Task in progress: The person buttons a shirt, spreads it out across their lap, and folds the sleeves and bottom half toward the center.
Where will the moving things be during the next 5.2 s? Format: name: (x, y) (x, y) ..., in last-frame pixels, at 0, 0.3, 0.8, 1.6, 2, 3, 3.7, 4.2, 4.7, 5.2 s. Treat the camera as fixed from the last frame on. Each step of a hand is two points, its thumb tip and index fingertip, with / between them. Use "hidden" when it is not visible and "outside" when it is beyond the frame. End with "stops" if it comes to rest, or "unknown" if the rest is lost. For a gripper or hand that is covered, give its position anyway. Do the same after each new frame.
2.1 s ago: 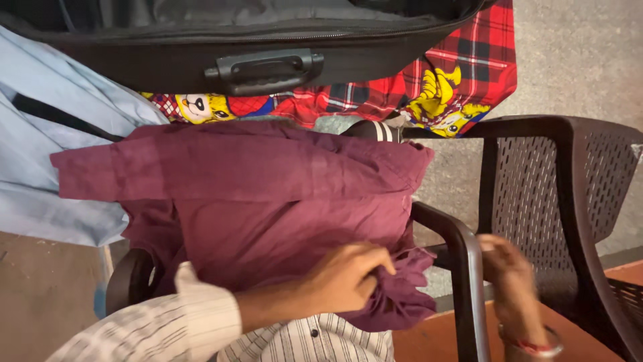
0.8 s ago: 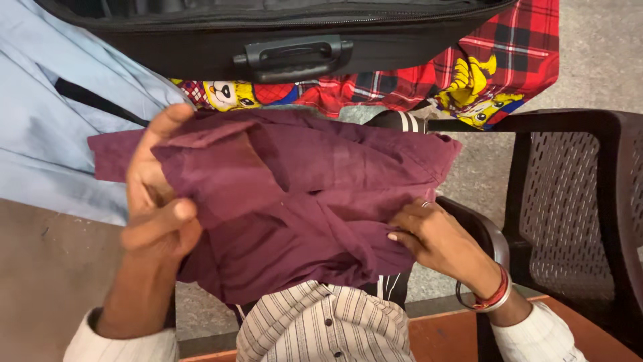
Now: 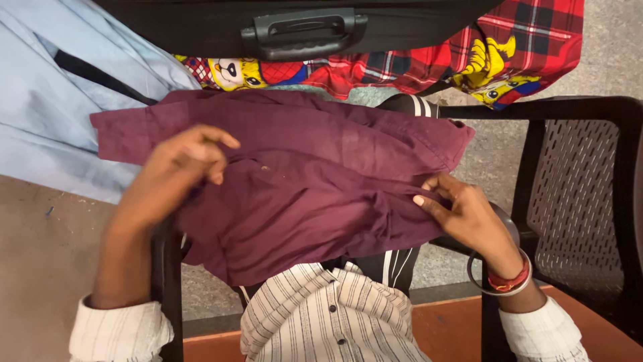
left hand: (212, 153)/(235, 145) (319, 203)/(328, 162) (330, 208)/(340, 204) (246, 207)/(255, 187) (256, 233)/(259, 209) (258, 206)/(261, 179) (233, 214)/(238, 197) (194, 144)/(187, 128) (215, 251)/(231, 226) (212, 262)/(223, 240)
right hand: (417, 202)/(428, 193) (418, 205)/(423, 192) (414, 201)/(418, 201) (417, 204)/(427, 194) (421, 206)/(430, 200) (419, 208)/(432, 182) (424, 198)/(430, 186) (435, 203)/(440, 188) (408, 232)/(415, 205) (410, 251)/(390, 235)

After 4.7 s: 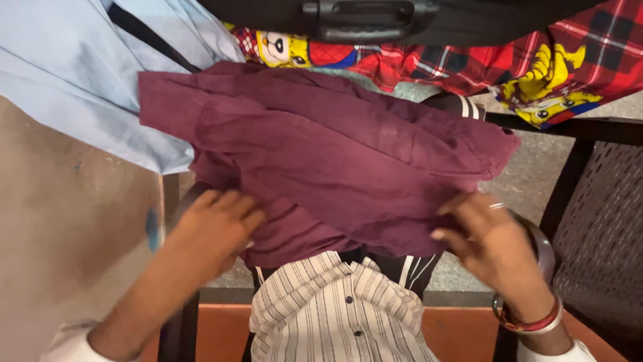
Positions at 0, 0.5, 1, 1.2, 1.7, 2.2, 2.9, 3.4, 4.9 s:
maroon long-sleeved shirt: (332, 164) (335, 165) (334, 171) (336, 172) (332, 151) (339, 148) (327, 141) (337, 142) (324, 131)
left hand: (240, 234)/(256, 211) (235, 244)/(246, 223) (210, 267)/(213, 237) (212, 261)/(222, 245) (225, 149)/(214, 135) (199, 110)/(175, 99) (266, 87)/(257, 63) (220, 83)/(217, 70) (219, 110)/(202, 80)
right hand: (436, 235)/(447, 209) (435, 254)/(415, 236) (464, 264)/(450, 246) (463, 267)/(450, 249) (461, 195)/(467, 187) (456, 187)/(472, 183) (454, 126)/(463, 103) (474, 131)/(483, 114) (461, 152)/(474, 120)

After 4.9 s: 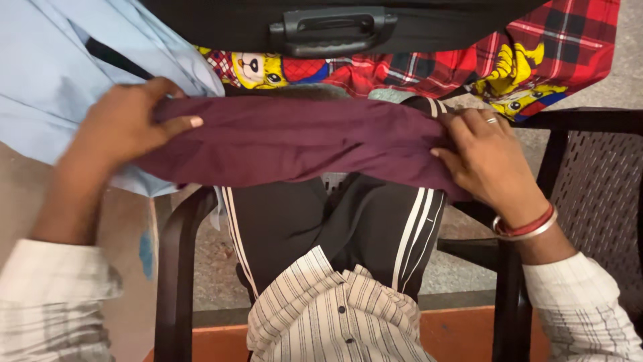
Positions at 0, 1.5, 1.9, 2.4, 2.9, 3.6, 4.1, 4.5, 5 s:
maroon long-sleeved shirt: (301, 143) (303, 143) (288, 137) (287, 132) (285, 130) (300, 139) (305, 136) stops
left hand: (197, 129)/(179, 101) (230, 153)/(232, 142) (202, 172)/(173, 146) (156, 136)/(157, 129) (141, 115)/(125, 105) (203, 173)/(149, 146) (183, 145)/(179, 138) (174, 134)/(177, 129) (186, 134)/(189, 133)
right hand: (435, 156)/(445, 125) (487, 140)/(504, 119) (408, 163)/(406, 131) (365, 157)/(342, 139) (367, 156)/(339, 131) (257, 163)/(249, 108) (242, 152)/(238, 109) stops

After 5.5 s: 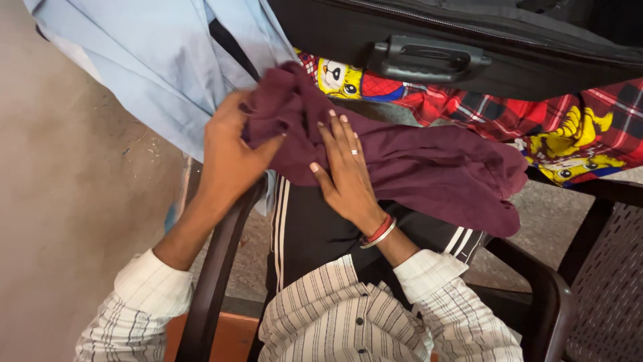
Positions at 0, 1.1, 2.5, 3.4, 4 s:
maroon long-sleeved shirt: (380, 161) (421, 174) (384, 170) (382, 168) (448, 174)
left hand: (282, 132)/(268, 104) (379, 187)/(378, 159) (296, 144)/(295, 137) (308, 145)/(289, 128) (418, 164)/(418, 123)
right hand: (315, 166)/(322, 126) (355, 218)/(350, 196) (390, 215)/(394, 194) (358, 206)/(381, 157) (501, 220)/(499, 212)

